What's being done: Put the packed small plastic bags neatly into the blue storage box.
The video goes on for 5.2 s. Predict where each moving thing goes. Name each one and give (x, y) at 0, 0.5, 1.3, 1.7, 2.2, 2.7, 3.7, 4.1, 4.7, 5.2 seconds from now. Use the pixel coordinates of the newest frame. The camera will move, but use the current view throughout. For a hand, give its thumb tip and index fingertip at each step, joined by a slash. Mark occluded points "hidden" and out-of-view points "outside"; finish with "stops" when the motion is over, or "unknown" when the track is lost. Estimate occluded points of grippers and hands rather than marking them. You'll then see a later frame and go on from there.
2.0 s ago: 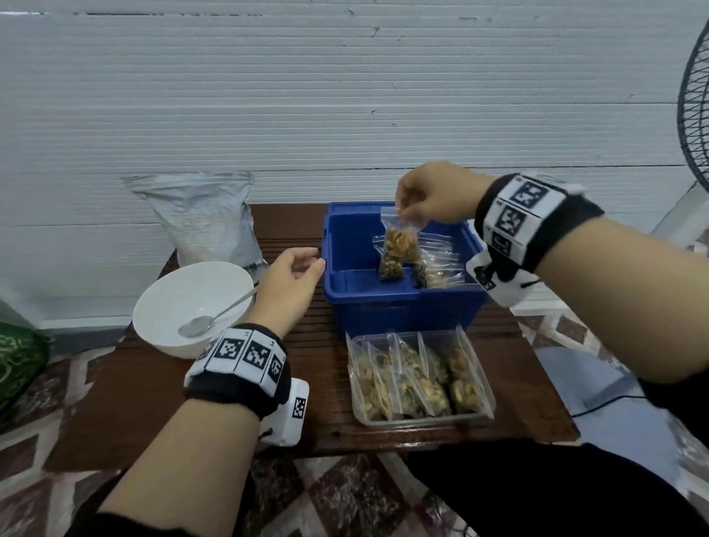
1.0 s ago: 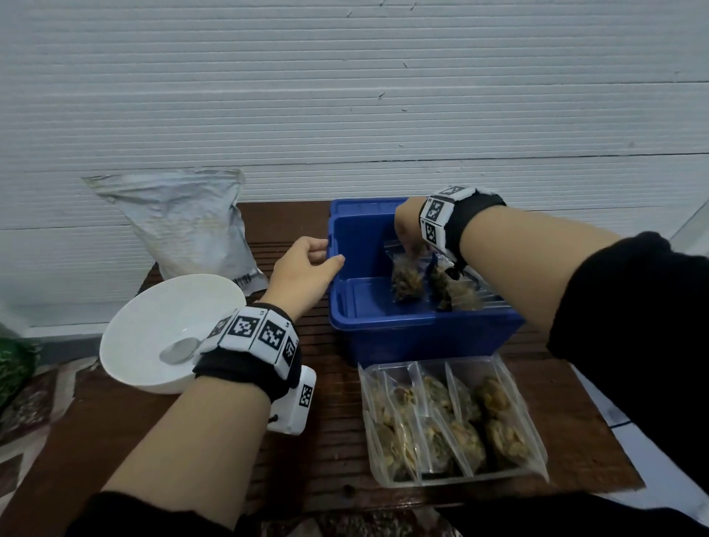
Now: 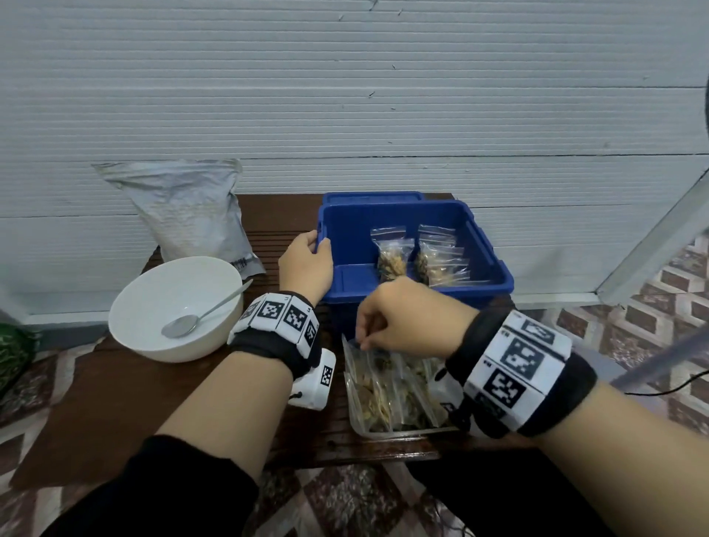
small zip bag of nuts: (463, 365) (463, 365) (410, 299) (396, 275) (388, 272) (386, 276) (418, 220) (398, 267) (396, 272) (401, 269)
left hand: (323, 239)/(315, 231) (329, 252)/(326, 241) (384, 228)/(386, 245) (385, 241)/(389, 246) (379, 239)/(380, 244) (379, 240)/(383, 242) (319, 238)/(312, 224) (324, 235)/(311, 225) (328, 240)/(316, 230) (333, 245)/(318, 234)
right hand: (365, 340)/(359, 347) (445, 333)/(443, 327) (414, 269)/(406, 265) (402, 241)/(409, 231) (400, 244)/(409, 247) (394, 246)/(397, 247) (419, 190)/(418, 191) (403, 250)/(400, 251) (395, 251)/(392, 237) (388, 244)/(395, 236)

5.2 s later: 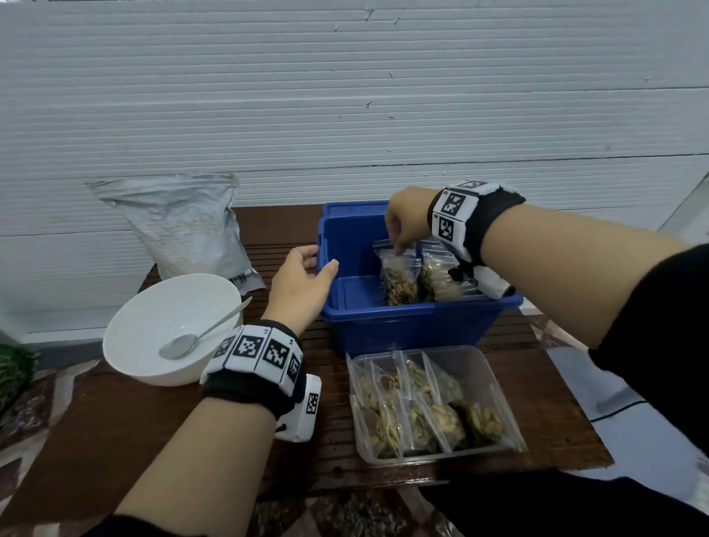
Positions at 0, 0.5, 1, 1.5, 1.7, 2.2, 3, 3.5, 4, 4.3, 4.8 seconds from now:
small zip bag of nuts: (484, 420) (484, 420) (491, 426) (449, 365) (425, 367) (396, 368) (387, 368) (396, 372) (422, 284) (420, 249) (404, 284)
left hand: (335, 259)/(319, 247) (347, 294)/(320, 276) (359, 336)/(337, 306) (394, 343)/(372, 308) (421, 366)/(416, 341) (384, 354)/(388, 349) (384, 340)/(387, 338) (384, 342)/(389, 347) (343, 272)/(353, 281) (327, 261)/(318, 250) (328, 261)/(314, 247)
right hand: (391, 255)/(399, 247) (400, 334)/(409, 330) (488, 428)/(497, 401) (461, 354)/(453, 342) (428, 343)/(414, 332) (417, 348)/(421, 353) (403, 349)/(405, 352) (403, 346)/(408, 355) (442, 247)/(445, 259) (421, 221)/(420, 223) (405, 267)/(402, 269)

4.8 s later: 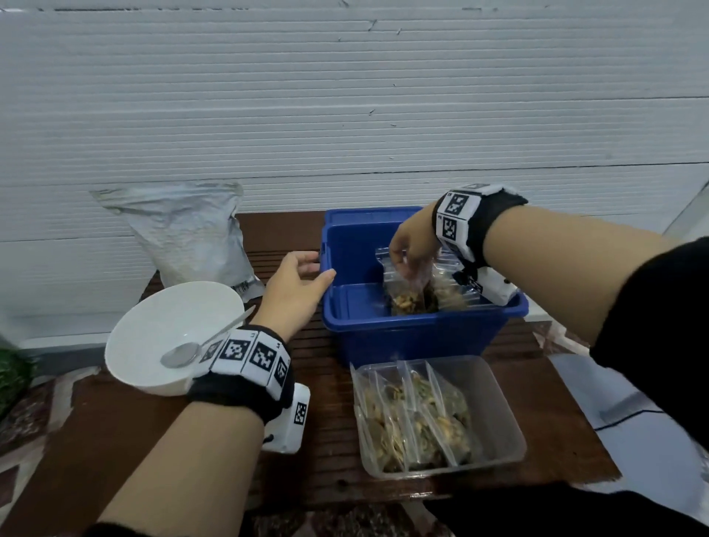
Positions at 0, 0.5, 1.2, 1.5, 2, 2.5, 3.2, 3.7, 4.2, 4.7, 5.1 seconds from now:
small zip bag of nuts: (407, 292) (406, 295) (416, 304) (422, 310) stops
small zip bag of nuts: (451, 399) (451, 399) (451, 399) (446, 399) (448, 369) (412, 367) (409, 365) (402, 368) (410, 366) (408, 372) (412, 376)
left hand: (331, 269)/(317, 255) (330, 268)/(315, 257) (341, 293)/(324, 281) (344, 309)/(323, 293) (352, 329)/(323, 327) (405, 351)/(407, 352) (399, 349)/(401, 349) (390, 343)/(395, 349) (389, 343)/(395, 345) (394, 344)/(397, 348) (399, 346)/(403, 348)
right hand: (408, 275)/(404, 277) (410, 279)/(406, 273) (394, 318)/(414, 319) (419, 383)/(457, 392) (464, 370)/(462, 361) (431, 348)/(420, 352) (425, 348)/(432, 326) (422, 346)/(436, 328) (434, 338)/(455, 328) (427, 342)/(444, 328) (423, 345)/(436, 330)

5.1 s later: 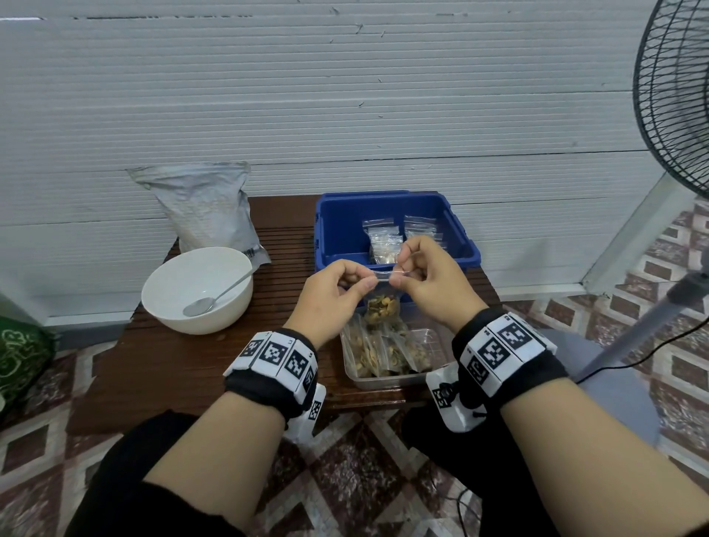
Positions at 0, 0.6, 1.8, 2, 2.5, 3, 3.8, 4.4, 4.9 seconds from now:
small zip bag of nuts: (382, 304) (380, 303) (392, 250) (390, 251) (389, 255) (389, 244) stops
small zip bag of nuts: (415, 354) (415, 354) (415, 354) (415, 354) (415, 354) (415, 354) (418, 354) (371, 289) (370, 287)
left hand: (371, 281)/(374, 281) (368, 278)/(375, 281) (332, 228)/(317, 219) (329, 229)/(315, 218) (330, 228)/(315, 216) (327, 238)/(319, 229) (336, 268)/(321, 255) (352, 270)/(357, 275) (347, 273)/(353, 273)
right hand: (391, 281)/(398, 265) (381, 283)/(388, 262) (390, 247)/(387, 249) (390, 251)/(386, 252) (394, 259)/(390, 258) (354, 237)/(366, 235) (417, 321)/(413, 320) (379, 265)/(381, 273) (384, 264)/(385, 274)

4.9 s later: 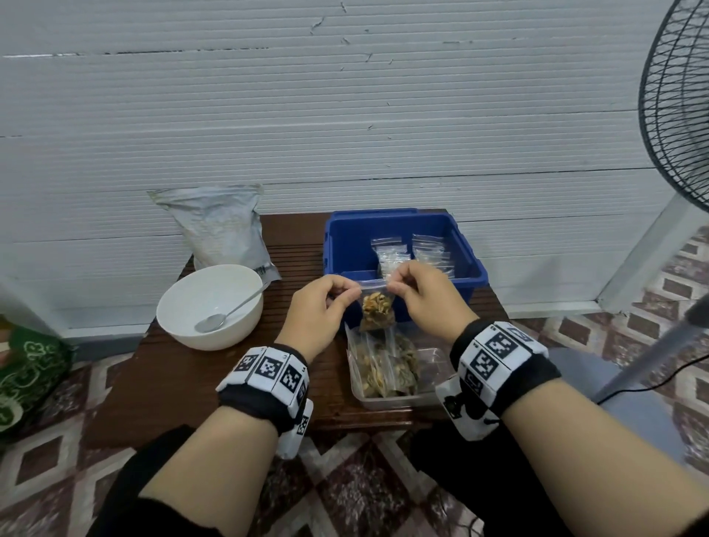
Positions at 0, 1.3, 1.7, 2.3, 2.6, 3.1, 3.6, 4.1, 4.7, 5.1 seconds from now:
small zip bag of nuts: (377, 307) (376, 310) (379, 313) (402, 244) (402, 274) stops
small zip bag of nuts: hidden hidden hidden hidden hidden (363, 351) (363, 351) (363, 351) (361, 332) (363, 311)
left hand: (355, 292)/(360, 292) (365, 293)/(367, 295) (365, 293)/(370, 294) (323, 248)/(323, 242) (323, 253)/(323, 245) (326, 252)/(324, 242) (328, 252)/(324, 243) (354, 300)/(333, 321) (361, 318)/(360, 321) (355, 298)/(354, 297)
right hand: (390, 284)/(391, 293) (380, 293)/(384, 296) (375, 295)/(382, 297) (395, 218)/(397, 215) (399, 266)/(394, 267) (402, 283)/(396, 280) (402, 263)/(398, 265) (367, 317)/(369, 314) (366, 307)/(360, 308) (375, 293)/(374, 279)

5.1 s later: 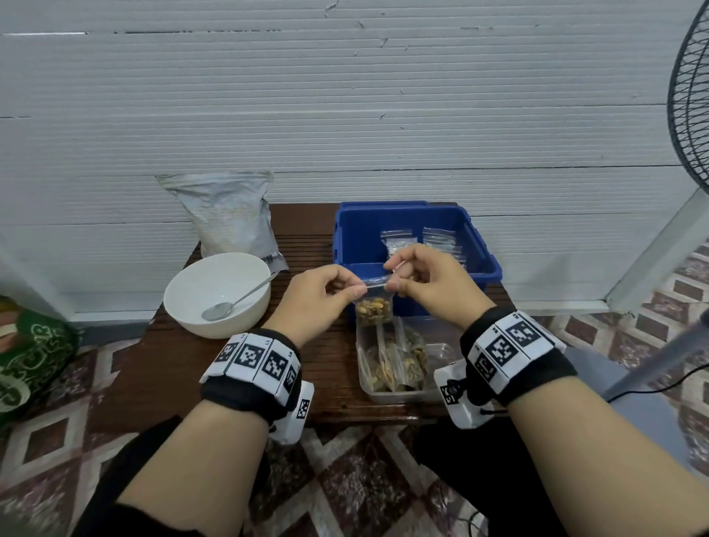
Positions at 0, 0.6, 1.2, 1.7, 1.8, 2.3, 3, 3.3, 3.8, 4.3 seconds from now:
small zip bag of nuts: (373, 304) (379, 306) (377, 301) (379, 211) (371, 219) (359, 253) (362, 252) (362, 252) (362, 252) hidden
small zip bag of nuts: (373, 376) (373, 376) (373, 376) (373, 376) (373, 376) (373, 376) (373, 376) (373, 376) (373, 358) (369, 241)
left hand: (366, 290)/(365, 290) (365, 288)/(366, 288) (362, 274)/(364, 275) (331, 227)/(328, 224) (333, 225)/(327, 220) (339, 230)/(333, 223) (342, 235)/(335, 229) (348, 257)/(335, 246) (345, 266)/(333, 258) (354, 226)/(363, 226)
right hand: (386, 286)/(387, 272) (388, 279)/(391, 258) (380, 281)/(385, 282) (376, 187)/(377, 187) (371, 202)/(371, 198) (364, 229)/(361, 235) (360, 219)/(369, 221) (377, 327)/(351, 329) (373, 325)/(367, 333) (388, 214)/(384, 218)

